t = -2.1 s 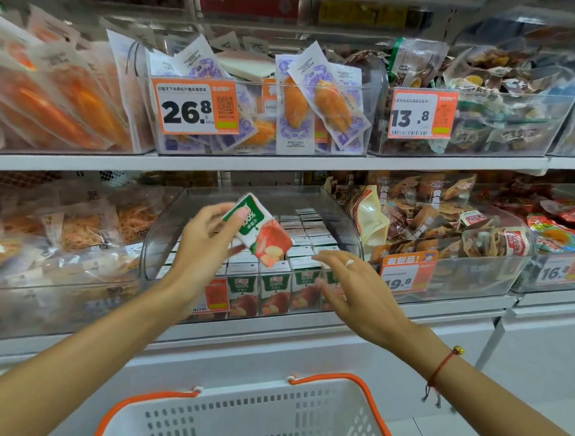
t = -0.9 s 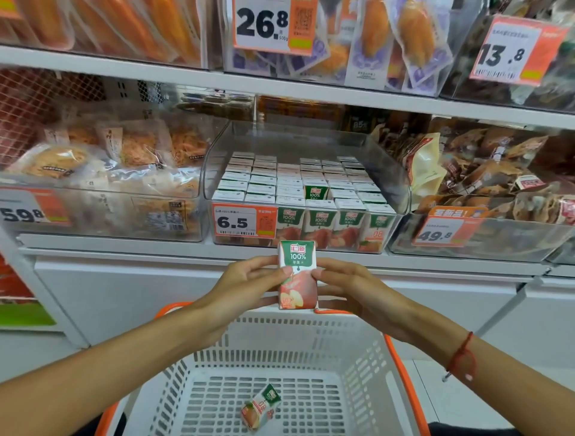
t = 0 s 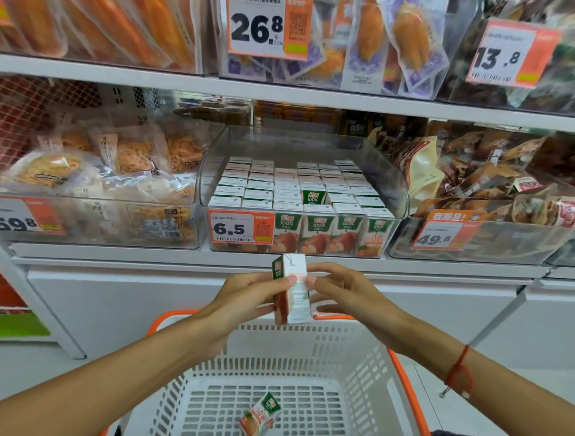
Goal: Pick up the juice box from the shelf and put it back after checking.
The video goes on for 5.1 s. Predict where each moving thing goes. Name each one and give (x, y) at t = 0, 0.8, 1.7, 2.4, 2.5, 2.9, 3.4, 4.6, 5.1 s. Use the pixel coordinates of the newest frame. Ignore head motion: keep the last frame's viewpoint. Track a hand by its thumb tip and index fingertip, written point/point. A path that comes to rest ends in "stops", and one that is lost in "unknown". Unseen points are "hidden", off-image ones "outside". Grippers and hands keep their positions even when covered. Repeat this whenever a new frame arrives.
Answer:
green and white apple juice box: (291, 289) (292, 282) (288, 274) (295, 260) (296, 257) (297, 267) (305, 292) (297, 237) (319, 169)
left hand: (295, 278)/(299, 276) (291, 268)/(289, 266) (299, 269)/(296, 246) (304, 287)/(300, 236) (308, 285)/(301, 235) (295, 253)/(289, 237) (298, 267)/(293, 304) (280, 234)/(286, 231) (317, 167)/(316, 143)
right hand: (304, 280)/(298, 269) (291, 290)/(303, 269) (302, 274)/(297, 266) (316, 267)/(308, 240) (313, 277)/(305, 237) (310, 289)/(299, 243) (316, 262)/(303, 280) (302, 266)/(308, 222) (354, 227)/(352, 214)

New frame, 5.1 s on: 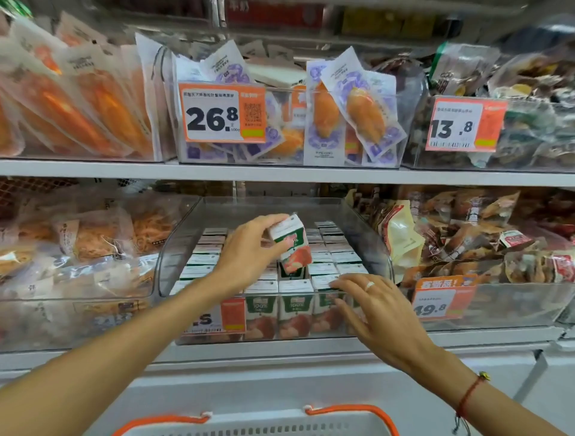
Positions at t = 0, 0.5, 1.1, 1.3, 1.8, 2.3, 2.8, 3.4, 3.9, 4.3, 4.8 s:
green and white apple juice box: (291, 244) (296, 271) stops
green and white apple juice box: (292, 265) (292, 265) (292, 265) (292, 265) (291, 260) (282, 235) (252, 432) (272, 392) (261, 416) (259, 416) (268, 417)
left hand: (290, 240)/(287, 214) (298, 276)/(303, 256) (297, 268)/(304, 257) (292, 259)/(294, 250) (289, 264)/(286, 255) (278, 221)/(271, 211) (238, 372)/(243, 364) (257, 394)/(266, 378) (260, 394)/(259, 399) (258, 393)/(266, 388) (260, 401)/(260, 402)
right hand: (337, 304)/(333, 288) (339, 305)/(333, 284) (337, 303)/(331, 282) (337, 306)/(332, 282) (335, 307)/(331, 283) (333, 292)/(327, 269) (261, 393)/(251, 384) (284, 386)/(272, 371) outside/(266, 394) (268, 420)/(262, 391) outside/(277, 405)

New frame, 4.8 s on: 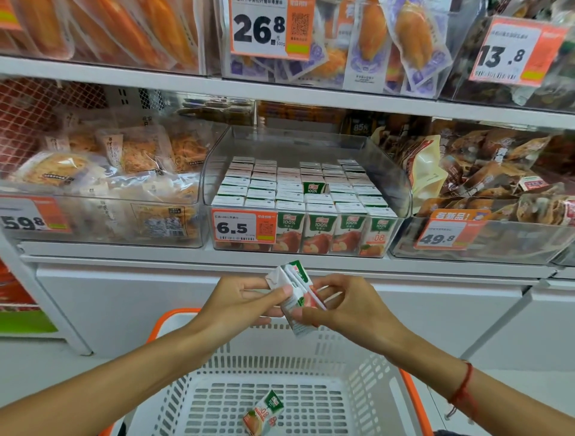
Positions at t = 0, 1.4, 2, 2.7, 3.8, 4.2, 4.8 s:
green and white apple juice box: (297, 298) (279, 272) (292, 271) (287, 278) (299, 298) (299, 277) (307, 264)
left hand: (292, 285)/(291, 287) (293, 272)/(282, 246) (298, 287)/(297, 236) (286, 269)/(280, 234) (291, 278)/(291, 310) (289, 267)/(289, 278) (277, 242)/(289, 267)
right hand: (290, 313)/(303, 294) (296, 281)/(293, 280) (312, 275)/(303, 254) (301, 302)/(293, 247) (308, 277)/(296, 296) (309, 278)/(303, 285) (310, 288)/(314, 258)

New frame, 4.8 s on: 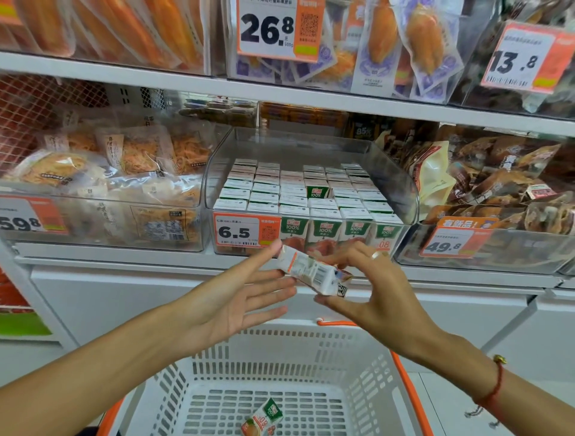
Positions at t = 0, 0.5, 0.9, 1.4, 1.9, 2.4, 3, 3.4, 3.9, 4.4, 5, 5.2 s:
green and white apple juice box: (312, 271) (288, 261) (303, 168) (332, 172) (332, 175) (322, 193) stops
green and white apple juice box: (317, 190) (317, 190) (317, 190) (317, 190) (317, 190) (317, 190) (317, 190) (317, 190) (315, 186) (321, 169) (301, 276) (307, 298)
left hand: (282, 249)/(293, 274) (273, 249)/(279, 257) (299, 170)/(289, 164) (335, 171)/(334, 157) (337, 169)/(335, 152) (316, 191)/(325, 191) (322, 192)/(330, 188) (320, 182)/(319, 178) (318, 188)/(311, 178) (323, 160)/(317, 143) (297, 236)/(296, 229) (300, 272)/(298, 265)
right hand: (315, 296)/(319, 265) (314, 276)/(302, 261) (354, 217)/(349, 202) (358, 216)/(348, 205) (359, 217)/(349, 204) (358, 216)/(349, 204) (357, 214)/(348, 204) (359, 215)/(348, 206) (356, 217)/(349, 209) (359, 215)/(349, 207) (317, 257)/(299, 254) (313, 277)/(298, 283)

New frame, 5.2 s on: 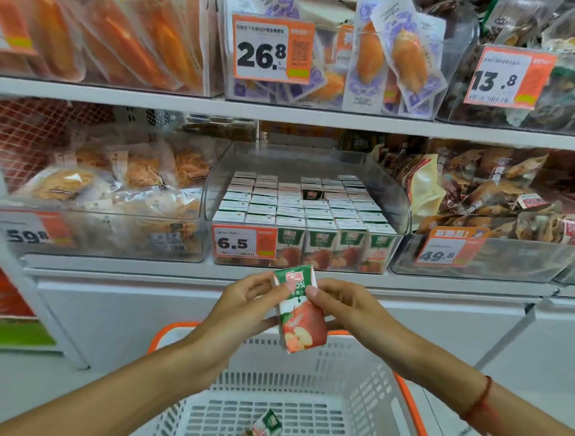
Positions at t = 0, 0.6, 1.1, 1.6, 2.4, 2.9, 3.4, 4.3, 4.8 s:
green and white apple juice box: (301, 308) (309, 313) (302, 304) (294, 306) (303, 289) (297, 297) (303, 297) (300, 287) (306, 293)
left hand: (293, 282)/(292, 275) (302, 299)/(313, 299) (292, 294)/(299, 294) (305, 292)/(292, 287) (302, 275)/(308, 264) (294, 279)/(290, 280) (293, 281)/(290, 279) (303, 311)/(301, 257) (306, 311)/(312, 263)
right hand: (307, 287)/(293, 293) (321, 284)/(309, 304) (306, 332)/(301, 290) (287, 338)/(302, 282) (313, 310)/(301, 290) (286, 322)/(311, 297) (305, 300)/(305, 300) (321, 284)/(312, 262) (323, 288)/(317, 268)

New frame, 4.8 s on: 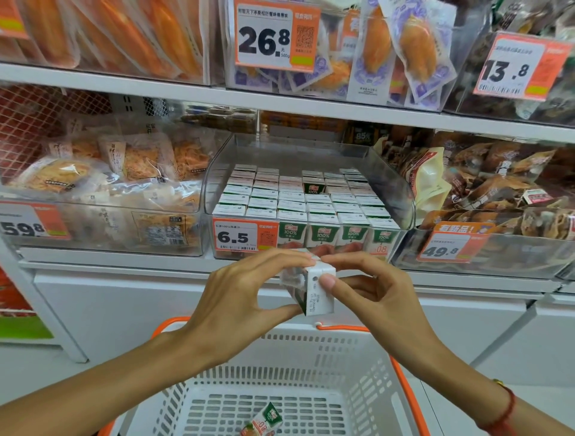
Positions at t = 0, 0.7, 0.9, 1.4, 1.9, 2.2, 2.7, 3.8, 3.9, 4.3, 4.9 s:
green and white apple juice box: (310, 288) (304, 291) (305, 302) (302, 291) (301, 287) (290, 267) (312, 274) (314, 176) (316, 178) (315, 190) (312, 192)
left hand: (309, 305)/(315, 257) (294, 266)/(304, 276) (300, 273)/(296, 318) (300, 275)/(297, 287) (294, 260)/(301, 276) (287, 264)/(286, 255) (302, 280)/(299, 244) (316, 180)/(319, 157) (319, 181)/(321, 162) (316, 188)/(323, 185) (312, 185)/(313, 179)
right hand: (327, 283)/(320, 262) (317, 297)/(308, 265) (317, 288)/(306, 289) (311, 296)/(303, 280) (313, 309)/(297, 277) (296, 326)/(294, 259) (321, 272)/(308, 250) (353, 225)/(347, 213) stops

